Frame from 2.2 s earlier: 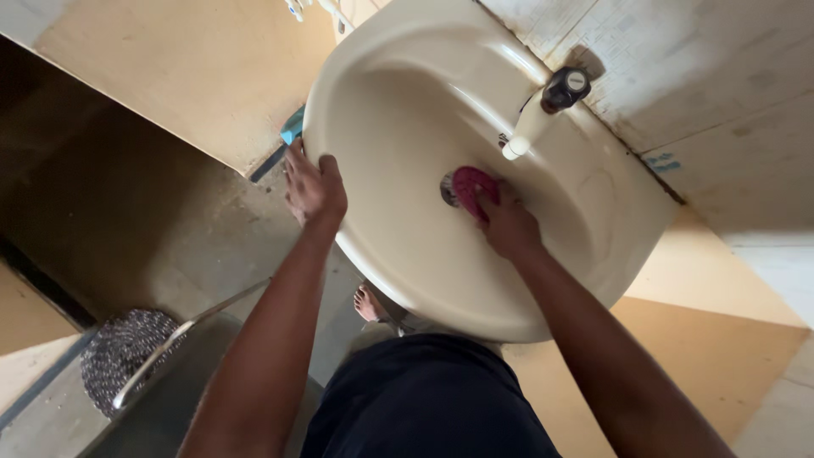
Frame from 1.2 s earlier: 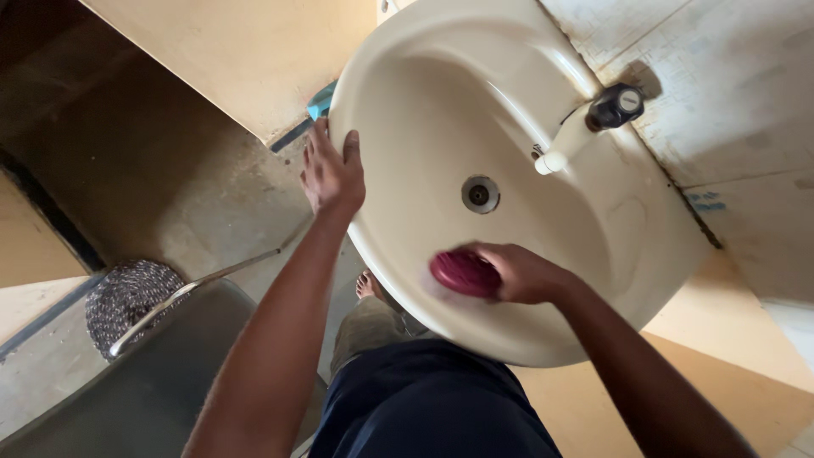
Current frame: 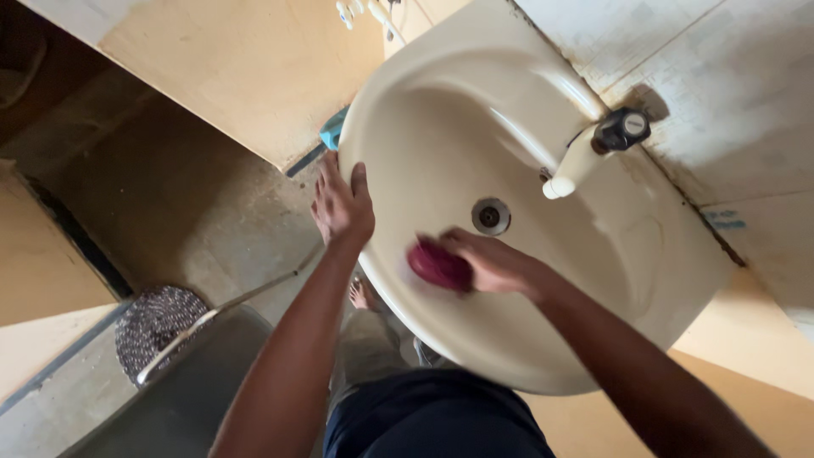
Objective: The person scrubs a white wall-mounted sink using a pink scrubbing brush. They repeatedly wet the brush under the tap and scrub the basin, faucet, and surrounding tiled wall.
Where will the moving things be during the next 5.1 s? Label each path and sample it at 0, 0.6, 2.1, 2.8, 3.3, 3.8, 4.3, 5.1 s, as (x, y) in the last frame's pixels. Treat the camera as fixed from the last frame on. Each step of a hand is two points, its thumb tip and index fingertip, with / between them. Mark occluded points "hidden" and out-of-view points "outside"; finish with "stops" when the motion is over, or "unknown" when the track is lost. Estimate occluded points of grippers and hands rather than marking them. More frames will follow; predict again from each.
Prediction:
pink scrubbing brush: (440, 266) (442, 240) (490, 316) (570, 278) (480, 289) (566, 274) (544, 240) (489, 171)
left hand: (362, 165)/(330, 149) (366, 167)/(334, 149) (409, 221)/(380, 178) (395, 223)/(349, 184) (396, 238)/(353, 200) (397, 238)/(352, 201) (397, 236)/(353, 201) (399, 233)/(359, 194)
right hand: (454, 295)/(419, 243) (463, 272)/(438, 209) (477, 325)/(477, 320) (572, 299)/(578, 276) (481, 319)/(497, 298) (561, 312)/(570, 273) (543, 278)/(548, 232) (484, 206)/(489, 161)

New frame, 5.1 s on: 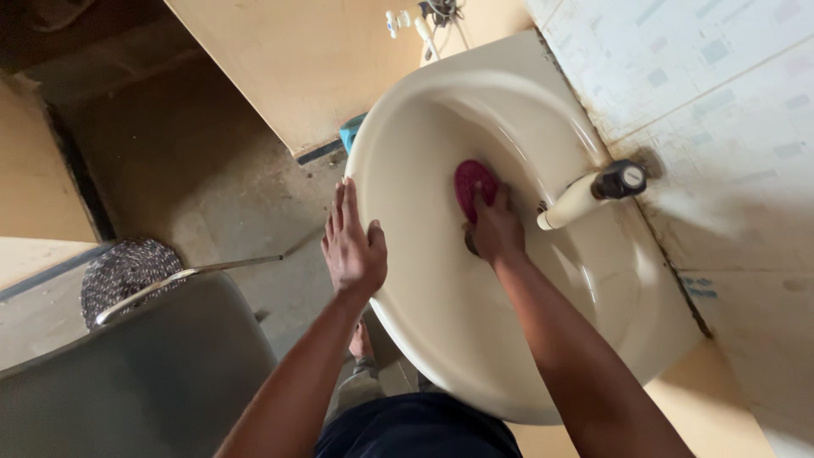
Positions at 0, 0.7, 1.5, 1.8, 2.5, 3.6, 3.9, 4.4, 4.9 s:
pink scrubbing brush: (476, 191) (428, 296) (425, 145) (439, 147) (468, 331) (461, 310) (419, 281) (452, 332) (415, 305)
left hand: (374, 225)/(345, 179) (369, 220)/(351, 183) (364, 219)/(354, 182) stops
right hand: (464, 223)/(478, 182) (444, 332)/(429, 269) (419, 181)/(444, 118) (428, 188)/(454, 136) (466, 351)/(460, 304) (447, 327)/(452, 289) (415, 301)/(423, 259) (452, 348)/(446, 315) (412, 306)/(410, 275)

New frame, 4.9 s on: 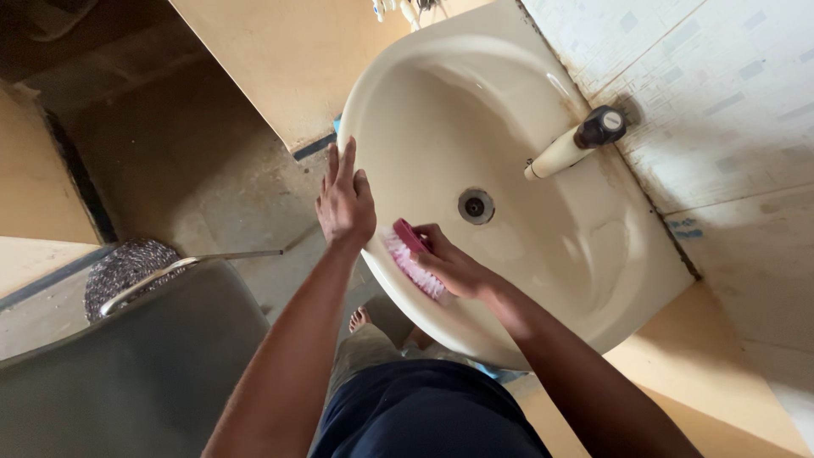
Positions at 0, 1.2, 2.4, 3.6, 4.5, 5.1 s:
pink scrubbing brush: (416, 257) (470, 287) (534, 250) (512, 193) (514, 229) (468, 248)
left hand: (360, 174)/(348, 139) (355, 162)/(346, 129) (354, 158)/(342, 121) (353, 171)/(342, 134) (355, 168)/(337, 126) (349, 163)/(333, 121)
right hand: (412, 254)/(410, 232) (459, 307)/(485, 285) (545, 267)/(532, 246) (523, 217)/(523, 196) (517, 247)/(508, 216) (447, 264)/(467, 234)

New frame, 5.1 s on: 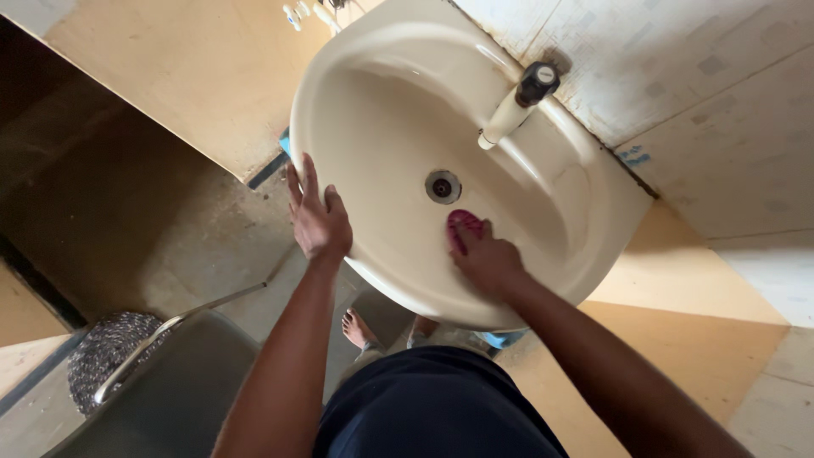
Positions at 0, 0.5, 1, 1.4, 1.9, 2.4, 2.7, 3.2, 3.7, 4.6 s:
pink scrubbing brush: (466, 233) (435, 245) (477, 270) (488, 278) (416, 263) (426, 264) (348, 203) (366, 227) (303, 99) (423, 7)
left hand: (332, 188)/(305, 152) (330, 192)/(303, 155) (334, 191)/(307, 158) (332, 191)/(315, 162) (323, 192)/(293, 168) (301, 221)/(269, 203) (288, 214)/(260, 194) (255, 207)/(233, 183) (242, 200)/(218, 173) (315, 133)/(293, 116)
right hand: (452, 254)/(460, 220) (428, 261)/(428, 227) (473, 283)/(455, 250) (494, 292)/(465, 259) (420, 285)/(400, 234) (436, 297)/(414, 243) (345, 236)/(349, 181) (364, 260)/(359, 199) (302, 132)/(294, 75) (409, 45)/outside

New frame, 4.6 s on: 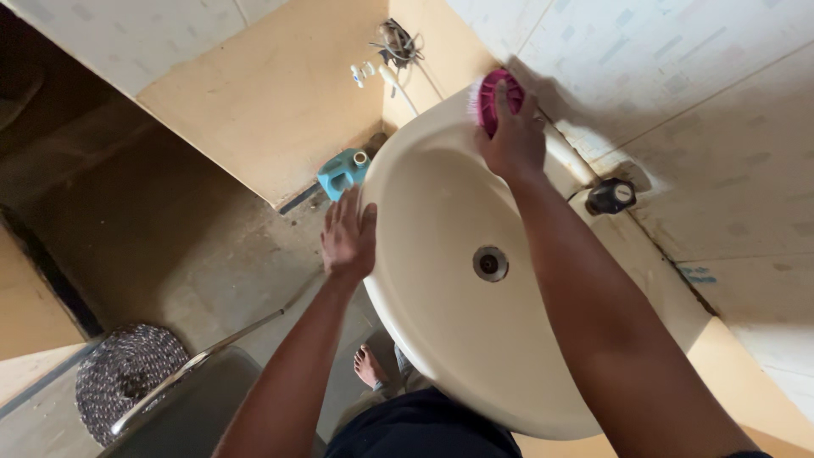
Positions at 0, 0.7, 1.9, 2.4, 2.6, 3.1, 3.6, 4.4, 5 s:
pink scrubbing brush: (497, 103) (516, 103) (509, 135) (475, 140) (530, 141) (456, 142) (538, 156) (440, 214) (447, 268)
right hand: (477, 133)/(501, 81) (491, 129)/(522, 82) (487, 164)/(511, 118) (464, 169)/(479, 121) (508, 165)/(534, 122) (447, 171)/(460, 122) (513, 170)/(552, 138) (438, 243)/(448, 182) (470, 283)/(443, 251)

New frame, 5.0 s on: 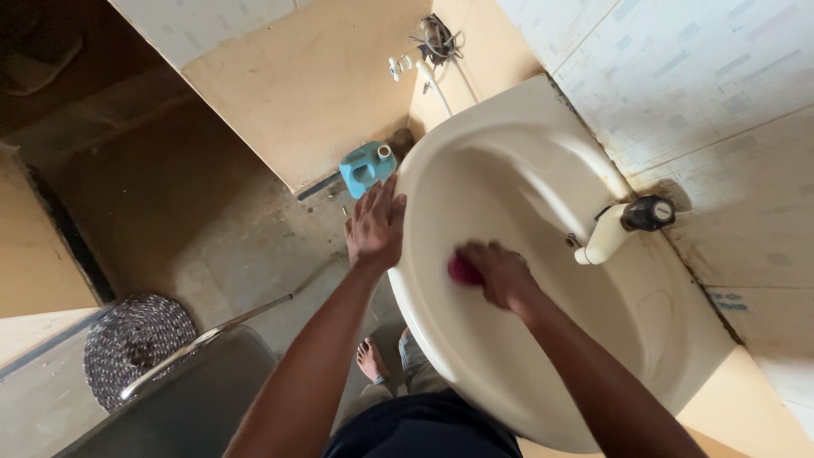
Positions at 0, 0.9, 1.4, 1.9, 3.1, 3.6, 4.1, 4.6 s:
pink scrubbing brush: (468, 267) (466, 301) (461, 308) (518, 359) (512, 362) (613, 379) (552, 394) (692, 357)
left hand: (403, 198)/(390, 173) (403, 194)/(390, 172) (407, 210)/(390, 175) (407, 228)/(401, 191) (459, 283)/(440, 242) (456, 286)/(442, 244) stops
right hand: (490, 284)/(465, 250) (454, 309)/(450, 278) (466, 331)/(446, 283) (543, 388)/(491, 330) (515, 377)/(512, 346) (612, 410)/(615, 377) (543, 422)/(552, 378) (680, 377)/(712, 339)

